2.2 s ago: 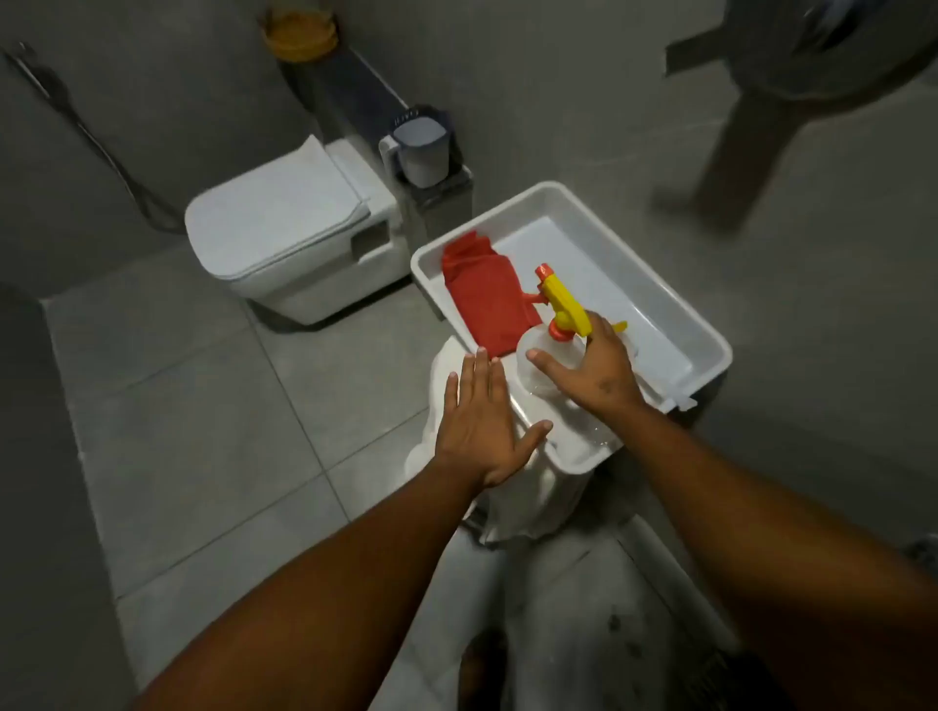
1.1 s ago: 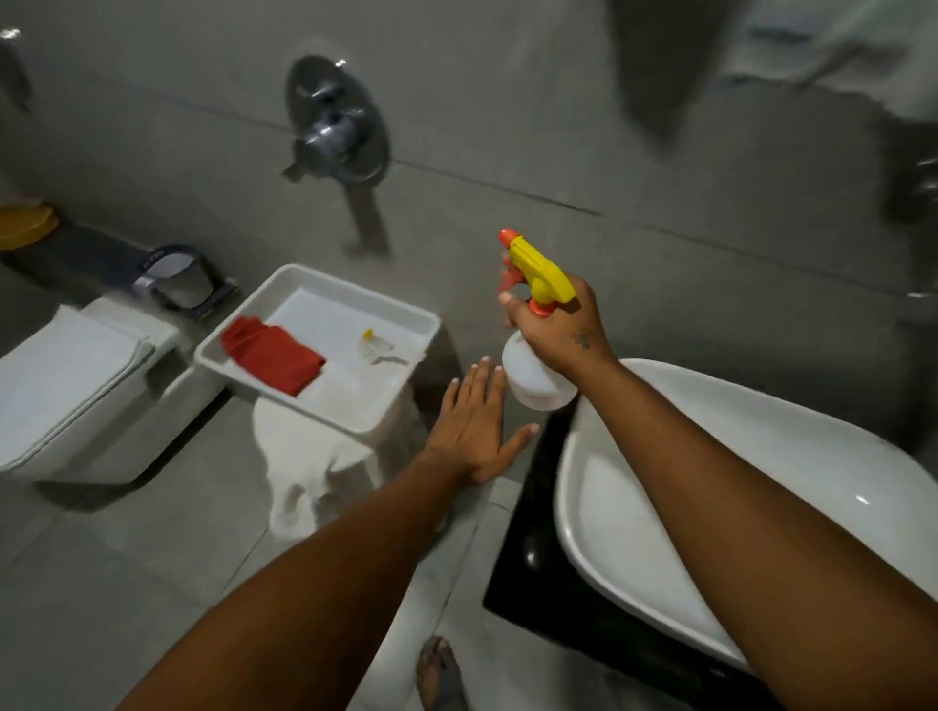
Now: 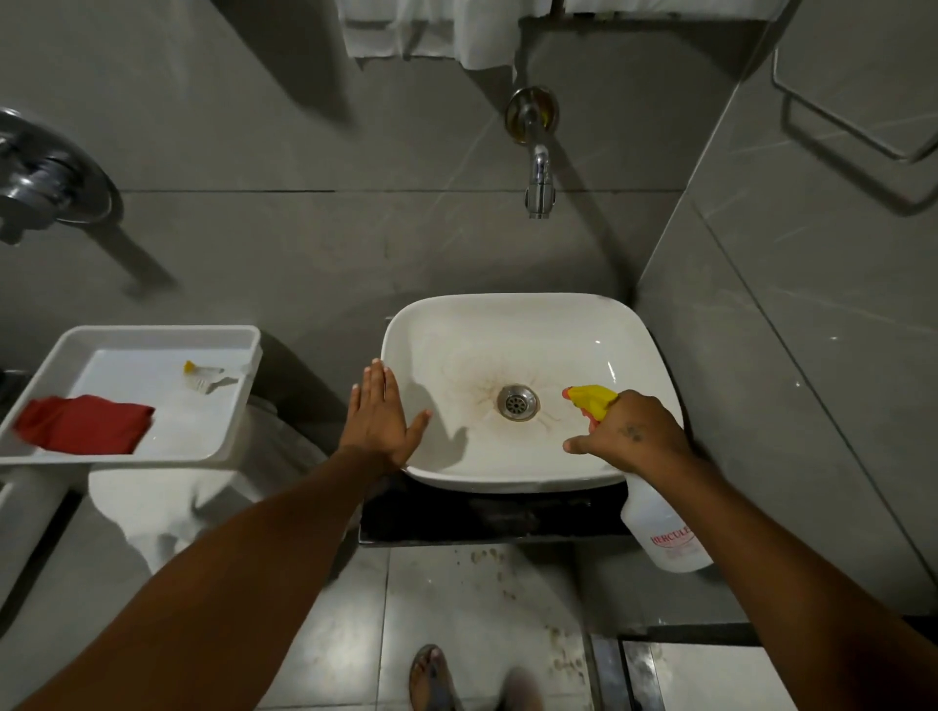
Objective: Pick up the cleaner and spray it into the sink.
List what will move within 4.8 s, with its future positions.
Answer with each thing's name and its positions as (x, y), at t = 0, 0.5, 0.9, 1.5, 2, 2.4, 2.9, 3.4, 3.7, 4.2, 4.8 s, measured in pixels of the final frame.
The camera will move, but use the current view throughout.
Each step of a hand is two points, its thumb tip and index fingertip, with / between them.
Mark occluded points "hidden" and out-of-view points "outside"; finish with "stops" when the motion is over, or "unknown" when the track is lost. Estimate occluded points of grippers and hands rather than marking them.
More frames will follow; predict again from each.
spray bottle with yellow trigger head: (649, 491) (681, 518) (672, 503) (602, 493) (596, 479) (645, 524) (641, 474) (618, 503) (625, 496) (343, 342) (140, 399)
left hand: (428, 409)/(385, 367) (428, 407)/(386, 366) (427, 407)/(387, 366) (428, 407)/(387, 367) (426, 408)/(386, 368) (426, 409)/(387, 368) (426, 409)/(386, 368) (426, 409)/(385, 368) (425, 409)/(383, 368) (257, 423)/(200, 407) (167, 437)/(118, 444)
right hand: (561, 439)/(568, 387) (594, 456)/(613, 417) (601, 432)/(625, 398) (527, 431)/(551, 407) (522, 414)/(546, 375) (563, 458)/(592, 429) (566, 411)/(592, 377) (536, 451)/(568, 430) (558, 440)/(585, 431) (271, 325)/(257, 272) (93, 396)/(95, 382)

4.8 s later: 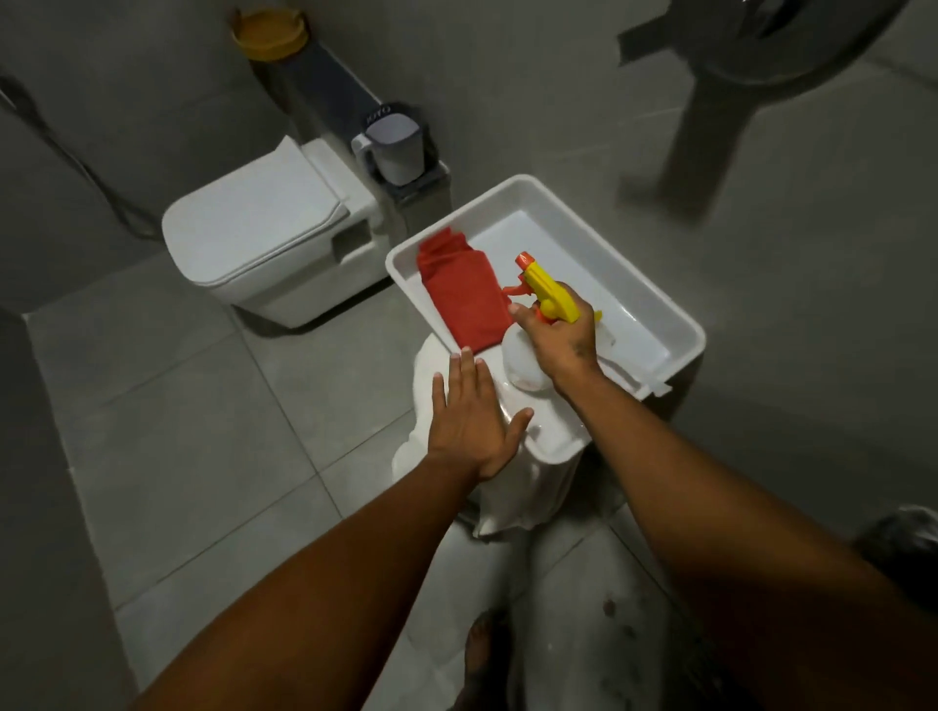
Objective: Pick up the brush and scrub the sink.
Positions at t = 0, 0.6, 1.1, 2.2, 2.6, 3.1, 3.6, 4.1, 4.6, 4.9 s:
white scrub brush with yellow tip: (623, 364) (594, 342) (598, 343) outside outside outside outside outside outside outside
left hand: (528, 405)/(479, 356) (584, 469)/(543, 403) (634, 484)/(613, 416) outside outside outside outside outside outside outside
right hand: (513, 308)/(524, 290) (586, 369)/(598, 337) (630, 363)/(624, 357) outside outside outside outside outside outside outside

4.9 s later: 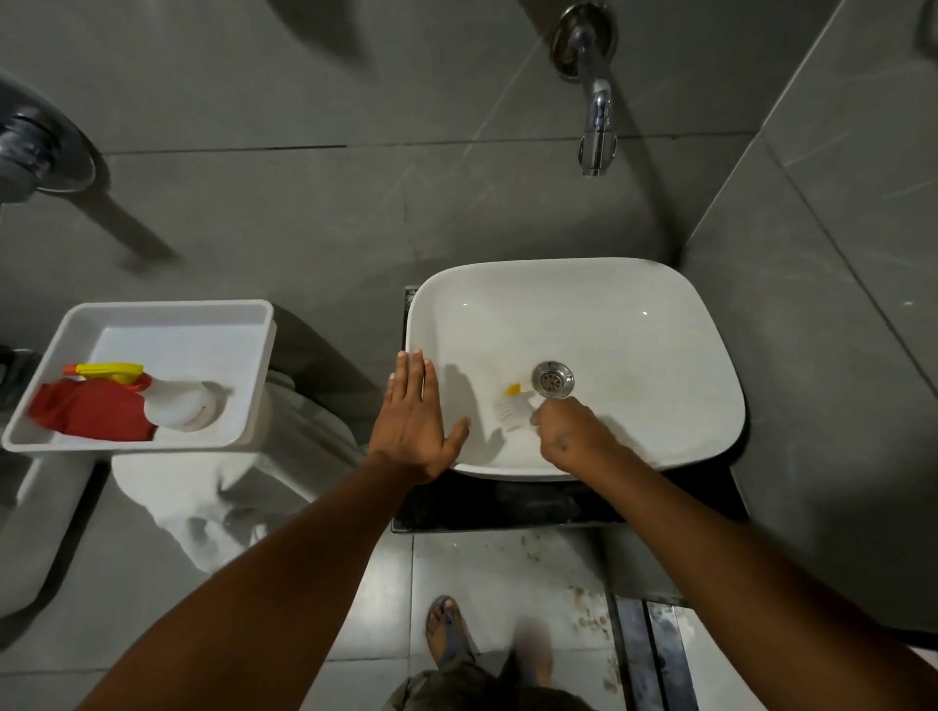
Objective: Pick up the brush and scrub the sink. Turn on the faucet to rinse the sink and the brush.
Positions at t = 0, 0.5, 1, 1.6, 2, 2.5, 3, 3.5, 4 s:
white scrub brush with yellow tip: (516, 409) (534, 398) (550, 411) (531, 389) (552, 393) (618, 320) (587, 312) (587, 302) (586, 331)
left hand: (470, 412)/(425, 357) (470, 415)/(426, 358) (471, 415)/(426, 357) (469, 414)/(424, 359) (476, 404)/(427, 349) (634, 134)/(604, 144) (621, 141)/(599, 160) (611, 154)/(599, 168) (608, 154)/(596, 171)
right hand: (548, 434)/(535, 425) (563, 424)/(555, 418) (581, 426)/(579, 420) (559, 420)/(551, 411) (579, 408)/(576, 403) (640, 344)/(641, 342) (611, 337)/(612, 330) (606, 327)/(608, 322) (600, 334)/(599, 343)

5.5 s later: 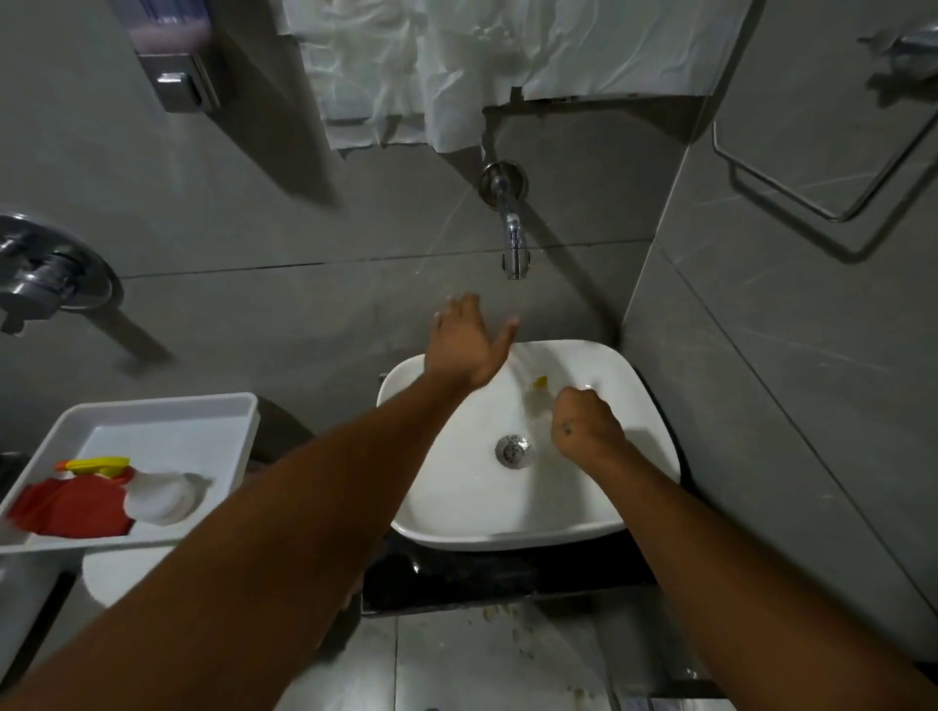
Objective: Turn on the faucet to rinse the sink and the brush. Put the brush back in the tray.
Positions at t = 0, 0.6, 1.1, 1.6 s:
white scrub brush with yellow tip: (541, 397) (475, 405) (203, 406) (193, 456)
left hand: (510, 321)/(475, 305) (406, 465)/(363, 436) (187, 492)/(138, 495) (196, 508)/(142, 521)
right hand: (567, 420)/(561, 420) (504, 429)/(501, 424) (233, 413)/(231, 407) (218, 450)/(218, 450)

